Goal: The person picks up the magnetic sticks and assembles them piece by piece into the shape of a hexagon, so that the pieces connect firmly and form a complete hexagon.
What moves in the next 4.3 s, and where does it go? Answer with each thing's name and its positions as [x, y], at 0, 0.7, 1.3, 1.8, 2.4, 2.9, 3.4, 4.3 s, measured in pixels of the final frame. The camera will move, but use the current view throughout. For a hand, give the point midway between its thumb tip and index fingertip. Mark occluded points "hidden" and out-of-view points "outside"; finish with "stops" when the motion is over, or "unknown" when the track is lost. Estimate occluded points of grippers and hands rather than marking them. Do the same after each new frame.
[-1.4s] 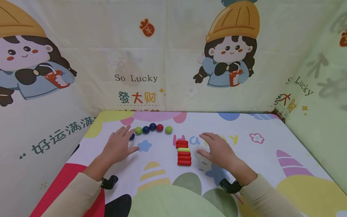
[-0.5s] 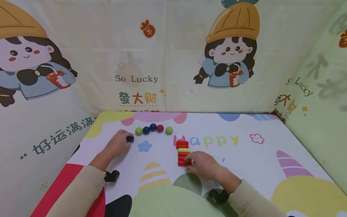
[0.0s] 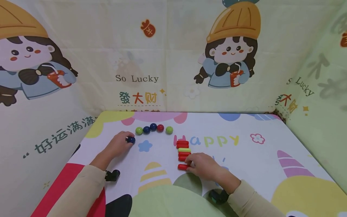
dark blue magnetic ball: [131, 140] [140, 151] [147, 158] [149, 159] [149, 159] [146, 158] [143, 157] [140, 155]
red magnetic stick: [184, 168] [172, 166] [164, 161] [161, 160] [158, 160] [157, 159] [152, 156] [149, 153]
left hand: [131, 141] [141, 153] [148, 162] [150, 163] [150, 163] [151, 161] [149, 160] [146, 158]
right hand: [186, 170] [173, 170] [164, 163] [161, 163] [159, 162] [159, 160] [164, 148] [168, 134]

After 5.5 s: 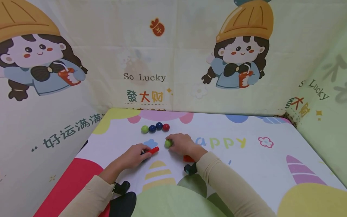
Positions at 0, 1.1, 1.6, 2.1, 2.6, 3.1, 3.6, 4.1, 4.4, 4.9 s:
dark blue magnetic ball: [144, 153] [145, 153] [145, 153] [143, 157] [141, 162] [139, 167] stops
red magnetic stick: [154, 151] [154, 151] [155, 152] [153, 154] [150, 155] stops
green magnetic ball: [168, 143] [164, 148] [164, 149] [161, 150] [158, 150] stops
red magnetic stick: [188, 159] [188, 159] [188, 159] [188, 159] [188, 159] [188, 159] [188, 161] [186, 164] [185, 165] [177, 159]
right hand: [167, 146] [161, 150] [161, 151] [160, 151] [179, 149] [190, 160] [191, 164] [188, 168] [185, 170] [176, 162]

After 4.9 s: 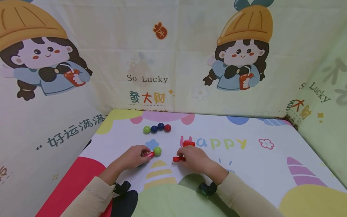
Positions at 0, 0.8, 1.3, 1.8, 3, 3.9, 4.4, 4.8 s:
dark blue magnetic ball: [140, 166] [138, 166] [138, 165] [138, 166] [138, 166] [138, 171] stops
red magnetic stick: [150, 156] hidden hidden hidden hidden [144, 162] stops
green magnetic ball: [157, 151] [158, 151] [157, 150] [158, 151] [157, 151] [150, 150] stops
red magnetic stick: [178, 159] [171, 150] [169, 148] [168, 149] [165, 149] [159, 147] stops
left hand: [149, 159] [157, 154] [157, 153] [157, 153] [159, 153] [152, 153] stops
right hand: [178, 162] [170, 151] [168, 150] [167, 151] [166, 150] [176, 143] [171, 133] [166, 132]

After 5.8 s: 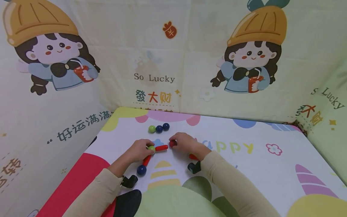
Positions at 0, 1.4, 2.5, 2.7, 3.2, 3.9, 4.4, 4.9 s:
dark blue magnetic ball: [142, 171] [142, 170] [142, 170] [142, 171] [142, 175] [145, 175] [148, 180] [149, 181]
red magnetic stick: [147, 160] [147, 160] [147, 160] [147, 161] [145, 163] [145, 163] [147, 167] [146, 169]
green magnetic ball: [151, 149] [152, 149] [152, 148] [152, 149] [147, 152] [147, 155] [147, 158] [146, 159]
red magnetic stick: [162, 148] [163, 148] [162, 148] [162, 148] [157, 149] [158, 148] [156, 150] [154, 152]
red magnetic ball: [172, 143] [173, 146] [172, 145] [172, 145] [166, 146] [165, 145] [163, 146] [161, 147]
right hand: [170, 146] [169, 150] [169, 148] [169, 147] [181, 147] [196, 157] [196, 161] [195, 163]

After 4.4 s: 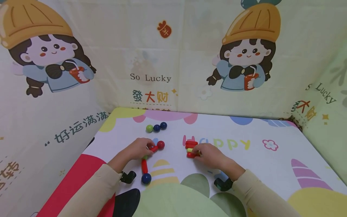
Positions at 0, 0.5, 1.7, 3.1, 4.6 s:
dark blue magnetic ball: [146, 179] [147, 180] [139, 181] [140, 181] [154, 181]
red magnetic stick: [154, 149] [152, 151] [152, 154] [151, 153] [149, 157]
red magnetic stick: [191, 156] [191, 157] [173, 150] [169, 149] [167, 147]
left hand: [153, 153] [151, 154] [151, 156] [144, 158] [159, 152]
right hand: [193, 159] [192, 161] [173, 152] [170, 150] [168, 148]

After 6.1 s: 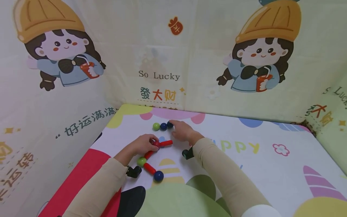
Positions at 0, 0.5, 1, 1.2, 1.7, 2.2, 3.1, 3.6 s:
dark blue magnetic ball: [158, 176] [158, 176] [159, 176] [159, 176] [159, 177] [158, 177] [164, 178] [165, 179]
red magnetic stick: [150, 169] [149, 169] [150, 169] [150, 169] [150, 169] [150, 170] [153, 173] [154, 175]
green magnetic ball: [142, 162] [142, 162] [142, 162] [142, 162] [142, 163] [142, 162] [144, 168] [143, 171]
dark blue magnetic ball: [170, 125] [177, 132] [181, 139] [180, 141] [178, 141] [177, 142] [175, 141] [171, 141]
right hand: [171, 127] [175, 132] [178, 141] [178, 142] [175, 143] [175, 144] [190, 143] [201, 151]

